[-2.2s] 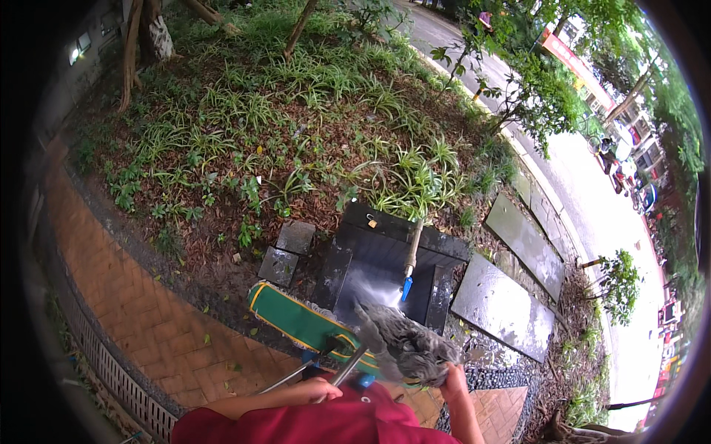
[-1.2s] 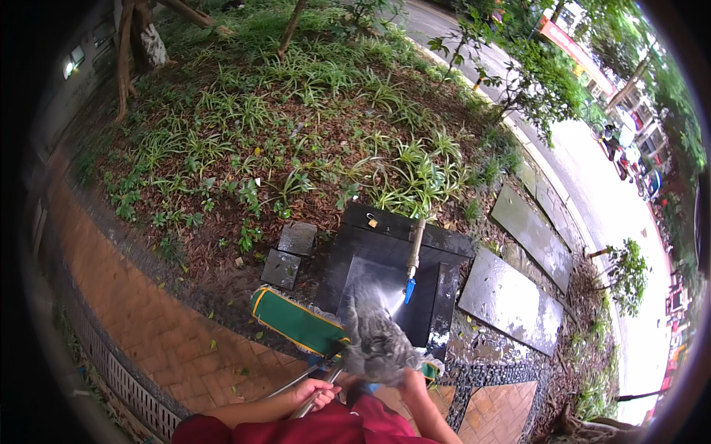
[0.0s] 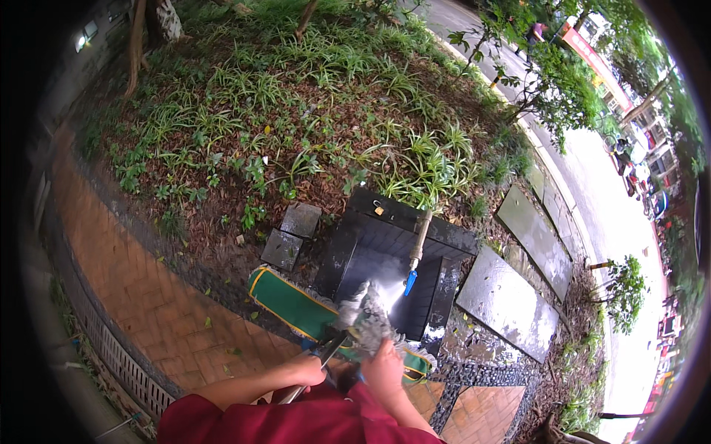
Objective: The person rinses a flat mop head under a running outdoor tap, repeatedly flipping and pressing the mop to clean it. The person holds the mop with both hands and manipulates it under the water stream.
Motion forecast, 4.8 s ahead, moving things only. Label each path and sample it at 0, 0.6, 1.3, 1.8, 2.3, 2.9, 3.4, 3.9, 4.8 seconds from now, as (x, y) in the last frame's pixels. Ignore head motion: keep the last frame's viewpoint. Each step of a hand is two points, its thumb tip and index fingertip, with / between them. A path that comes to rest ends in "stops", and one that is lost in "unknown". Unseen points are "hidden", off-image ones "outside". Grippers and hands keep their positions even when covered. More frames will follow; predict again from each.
green flat mop with grey fringe and metal handle: (367, 319) (382, 319) (417, 327) (414, 320) (432, 363) (415, 309) (421, 339) (432, 330) (436, 359)
left hand: (325, 372)/(314, 377) (327, 363)/(332, 373) (334, 382)/(323, 388) (334, 373)/(325, 378) (347, 398)/(336, 400) (292, 368)/(284, 364) (294, 369)/(293, 366) (310, 376)/(304, 372) (292, 410)/(287, 400)
right hand: (369, 353)/(387, 337) (386, 360)/(396, 348) (449, 364)/(453, 354) (446, 340)/(446, 337) (491, 405)/(492, 396) (460, 315)/(456, 312) (453, 356)/(449, 360) (445, 340)/(439, 340) (456, 373)/(461, 353)

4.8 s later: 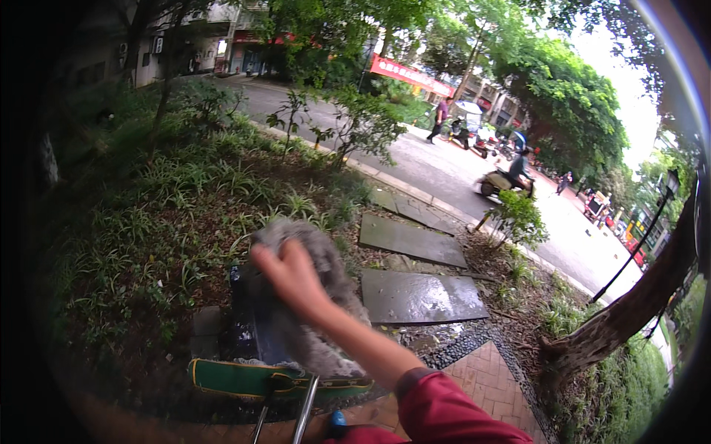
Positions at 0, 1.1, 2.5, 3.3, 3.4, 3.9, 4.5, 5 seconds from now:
green flat mop with grey fringe and metal handle: (311, 316) (283, 371) (312, 329) (305, 343) (313, 344) (324, 334) (319, 326) (326, 336)
left hand: outside outside (292, 400)/(289, 406) (287, 407)/(281, 413) (292, 406)/(287, 412) (292, 392)/(289, 396) (280, 385)/(275, 390) (283, 374)/(280, 379)
right hand: (261, 256)/(273, 260) (369, 378)/(369, 376) (351, 334)/(350, 330) (332, 360)/(332, 352) (344, 360)/(343, 352) (360, 347)/(360, 339) (341, 339)/(342, 336) (338, 347)/(336, 349)

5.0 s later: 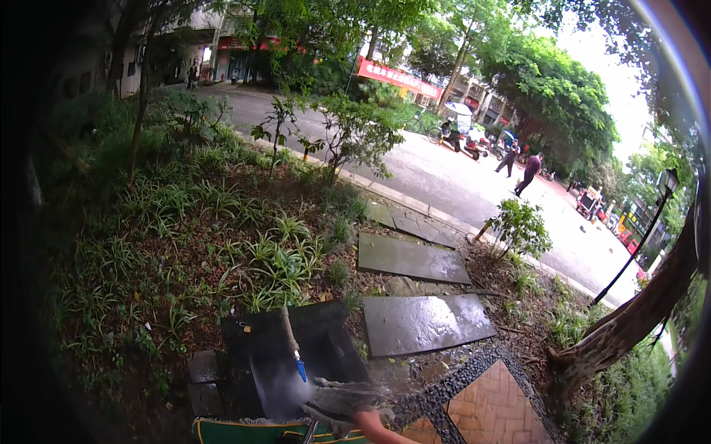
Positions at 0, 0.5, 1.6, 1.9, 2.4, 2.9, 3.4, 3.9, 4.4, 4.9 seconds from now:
green flat mop with grey fringe and metal handle: (342, 402) (325, 401) (328, 404) (338, 397) (354, 416) (335, 407) (317, 413) (335, 424) (333, 416) (325, 404)
left hand: (301, 443)/outside outside outside outside outside outside outside outside outside outside
right hand: (357, 412)/(355, 414) (342, 407)/(339, 406) (351, 414)/(348, 410) (371, 392)/(366, 386) (392, 421)/(392, 414) (375, 410)/(374, 406) (350, 425)/(350, 416) (390, 426)/(390, 419) (362, 434)/(364, 428) (343, 417)/(349, 411)

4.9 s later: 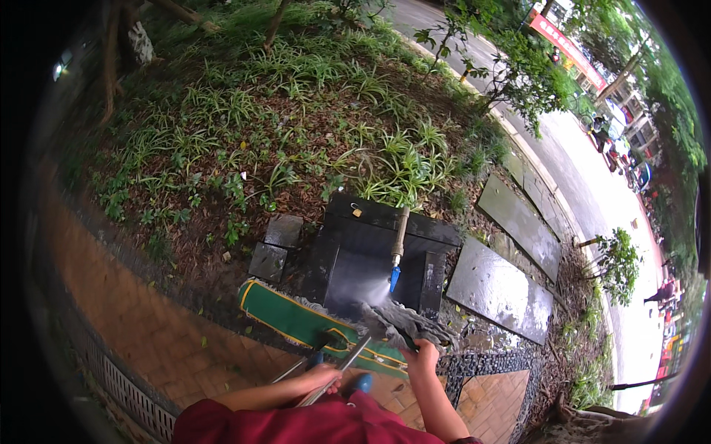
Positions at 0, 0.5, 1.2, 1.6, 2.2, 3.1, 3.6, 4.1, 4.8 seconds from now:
green flat mop with grey fringe and metal handle: (400, 323) (403, 336) (391, 351) (393, 341) (396, 339) (391, 332) (405, 336) (410, 344) (417, 358)
left hand: (343, 375)/(341, 381) (339, 386)/(338, 391) (328, 397)/(322, 402) (339, 381)/(330, 383) (366, 333)/(371, 339) (339, 343)/(335, 339) (343, 365)/(337, 369) (352, 370)/(347, 371) (358, 381)/(352, 382)
right hand: (407, 345)/(415, 341) (427, 368)/(430, 359) (417, 384)/(420, 374) (383, 373)/(391, 367) (389, 378)/(398, 360) (402, 351)/(411, 335) (433, 369)/(439, 355) (466, 375)/(469, 367) (481, 396)/(481, 390)

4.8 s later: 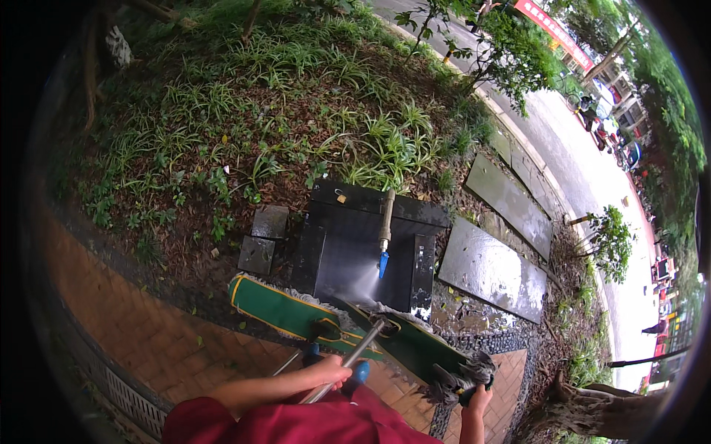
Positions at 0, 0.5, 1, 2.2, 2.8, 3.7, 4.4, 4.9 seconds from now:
green flat mop with grey fringe and metal handle: (411, 345) (401, 342) (385, 329) (387, 319) (401, 333) (342, 314) (349, 308) (312, 313)
left hand: (353, 372)/(346, 374) (346, 367)/(339, 369) (338, 352)/(333, 355) (332, 341)/(326, 343) (346, 351)/(340, 354) (294, 298)/(313, 306) (336, 305)/(333, 303) (259, 303)/(259, 300)
right hand: (480, 381)/(479, 374) (461, 380)/(459, 379) (438, 364)/(435, 362) (431, 345)/(430, 344) (450, 365)/(446, 366) (304, 317)/(309, 313) (333, 338)/(313, 334) (301, 339)/(284, 344)

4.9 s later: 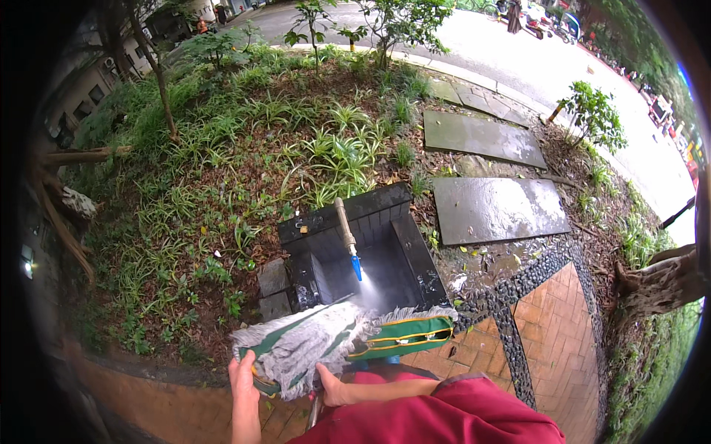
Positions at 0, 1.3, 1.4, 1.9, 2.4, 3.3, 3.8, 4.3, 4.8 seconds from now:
green flat mop with grey fringe and metal handle: (309, 342) (330, 342) (332, 341) (341, 319) (331, 333) (331, 340) (315, 353) (349, 313) (338, 336)
left hand: (251, 352)/(253, 350) (312, 409)/(307, 385) (303, 395)/(307, 380) (331, 333)/(321, 336) (301, 348)/(302, 350) (292, 359)/(291, 359) (258, 377)/(266, 373) (308, 306)/(311, 309) (295, 344)/(300, 339)
right hand: (317, 367)/(306, 376) (332, 366)/(328, 375) (331, 365)/(329, 374) (348, 346)/(341, 351) (347, 354)/(351, 357) (347, 361)/(350, 363) (330, 379)/(333, 380) (357, 343)/(359, 344) (349, 354)/(350, 355)

